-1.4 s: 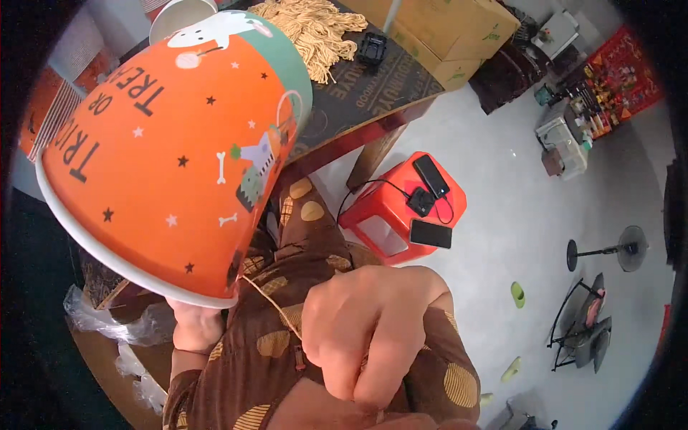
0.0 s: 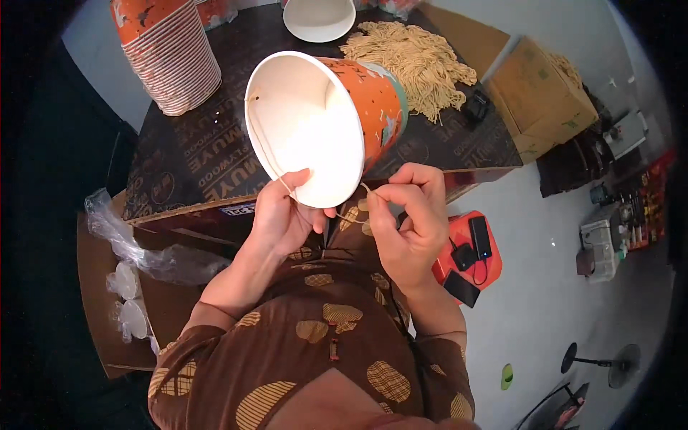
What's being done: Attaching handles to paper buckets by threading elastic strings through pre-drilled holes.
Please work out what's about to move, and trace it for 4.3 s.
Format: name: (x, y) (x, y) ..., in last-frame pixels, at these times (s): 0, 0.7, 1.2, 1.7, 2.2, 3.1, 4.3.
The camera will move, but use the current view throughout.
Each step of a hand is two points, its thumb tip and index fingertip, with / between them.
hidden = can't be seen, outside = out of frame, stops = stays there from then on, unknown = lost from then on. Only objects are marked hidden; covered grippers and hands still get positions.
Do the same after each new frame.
orange Halloween paper bucket: (323, 125) (323, 130) (317, 126) (317, 125) (301, 130) (289, 140) (296, 130)
tan elastic string: (301, 209) (301, 206) (299, 202) (293, 190) (295, 202) (312, 213) hidden
left hand: (303, 167)/(329, 169) (304, 170)/(328, 170) (300, 168)/(323, 167) (288, 158)/(304, 157) (270, 192)/(268, 181) (337, 156)/(332, 183) (329, 197)/(330, 181)
right hand: (374, 195)/(379, 192) (370, 202)/(377, 201) (374, 197)/(378, 196) (363, 175)/(368, 171) (352, 176)/(355, 172) (342, 189)/(347, 184) (351, 181)/(352, 175)

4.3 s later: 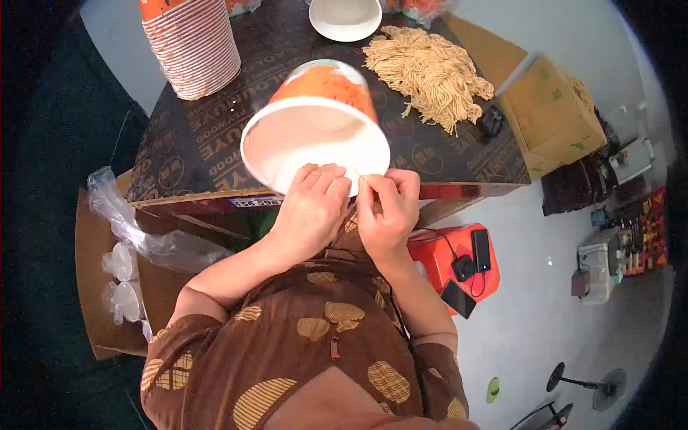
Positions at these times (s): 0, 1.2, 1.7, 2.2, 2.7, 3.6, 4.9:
orange Halloween paper bucket: (316, 127) (339, 116) (346, 118) (337, 117) (335, 121) (350, 122) (353, 121)
tan elastic string: hidden (282, 171) (286, 175) (288, 175) (288, 189) (305, 170) (304, 169)
left hand: (342, 197)/(345, 182) (333, 187)/(337, 170) (335, 191)/(340, 173) (335, 195)/(341, 175) (349, 199)/(350, 186) (370, 168)/(368, 170) (369, 164)/(366, 165)
right hand: (365, 184)/(368, 178) (364, 179)/(370, 181) (363, 182)/(371, 184) (368, 178)/(372, 176) (378, 185)/(378, 189) (389, 185)/(378, 196) (360, 200)/(356, 207)

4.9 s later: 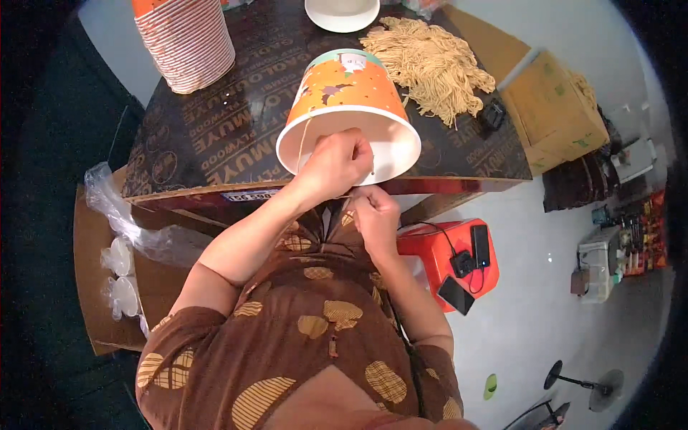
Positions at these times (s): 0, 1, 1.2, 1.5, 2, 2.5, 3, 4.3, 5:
orange Halloween paper bucket: (348, 113) (349, 111) (349, 111) (353, 112) (355, 110) (370, 115) (369, 112) (346, 113) (339, 112)
tan elastic string: (299, 161) (303, 159) (303, 159) (307, 160) (310, 155) (347, 163) (343, 177) (347, 165) (342, 164)
left hand: (365, 156)/(362, 158) (371, 161)/(369, 164) (372, 160)/(370, 164) (372, 165)/(369, 168) (375, 168)/(376, 163) (338, 196)/(342, 187) (329, 149)/(361, 132) (369, 161)/(370, 169) (370, 160)/(367, 168)
right hand: (356, 194)/(351, 200) (375, 173)/(369, 189) (372, 177)/(368, 192) (374, 192)/(370, 197) (378, 180)/(383, 168) (378, 175)/(383, 173) (374, 173)/(380, 172) (373, 168)/(381, 168) (369, 190)/(373, 190)

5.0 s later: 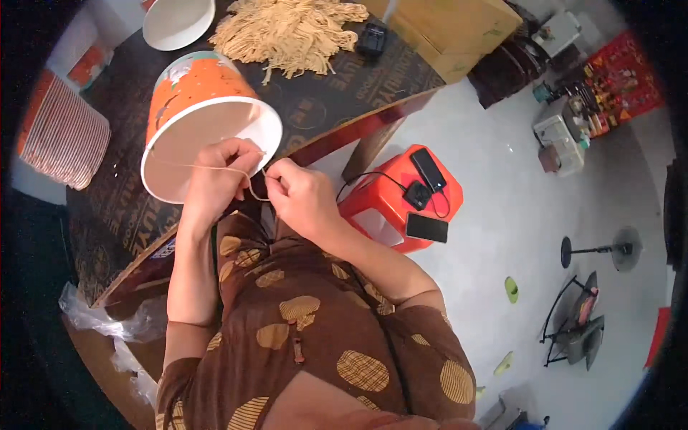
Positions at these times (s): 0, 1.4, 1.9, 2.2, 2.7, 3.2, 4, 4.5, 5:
orange Halloween paper bucket: (206, 124) (230, 110) (234, 108) (234, 106) (230, 109) stops
tan elastic string: (234, 170) (256, 166) (256, 166) (257, 169) (254, 170) (252, 172) (253, 173) (255, 171) (259, 164)
left hand: (258, 151)/(260, 160) (279, 166)/(268, 168) (280, 166)/(270, 168) (277, 166)/(270, 167) (276, 161)/(275, 163) (275, 161)/(274, 162) (274, 162)/(274, 158) (274, 160)/(276, 161) (269, 162)/(271, 167)
right hand: (274, 180)/(277, 178) (288, 162)/(292, 160) (291, 161)/(294, 163) (286, 163)/(288, 164) (300, 168)/(297, 158) (284, 170)/(286, 162) (287, 165)/(283, 149) (285, 164)/(285, 156) (286, 172)/(288, 164)

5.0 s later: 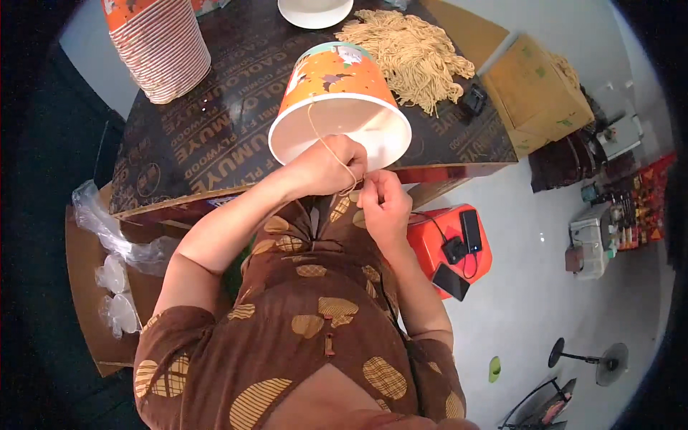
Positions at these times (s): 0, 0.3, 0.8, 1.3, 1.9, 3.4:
tan elastic string: (344, 166) (341, 164) (338, 166) (330, 178) (323, 194) (309, 194)
left hand: (357, 169)/(356, 173) (354, 171)/(351, 176) (352, 174)/(353, 176) (352, 174)/(351, 172) (348, 176)/(350, 167) (348, 179)/(348, 170)
right hand: (363, 183)/(368, 177) (361, 184)/(365, 179) (369, 183)/(372, 178) (371, 167)/(372, 155) (364, 171)/(366, 159) (359, 175)/(364, 173)

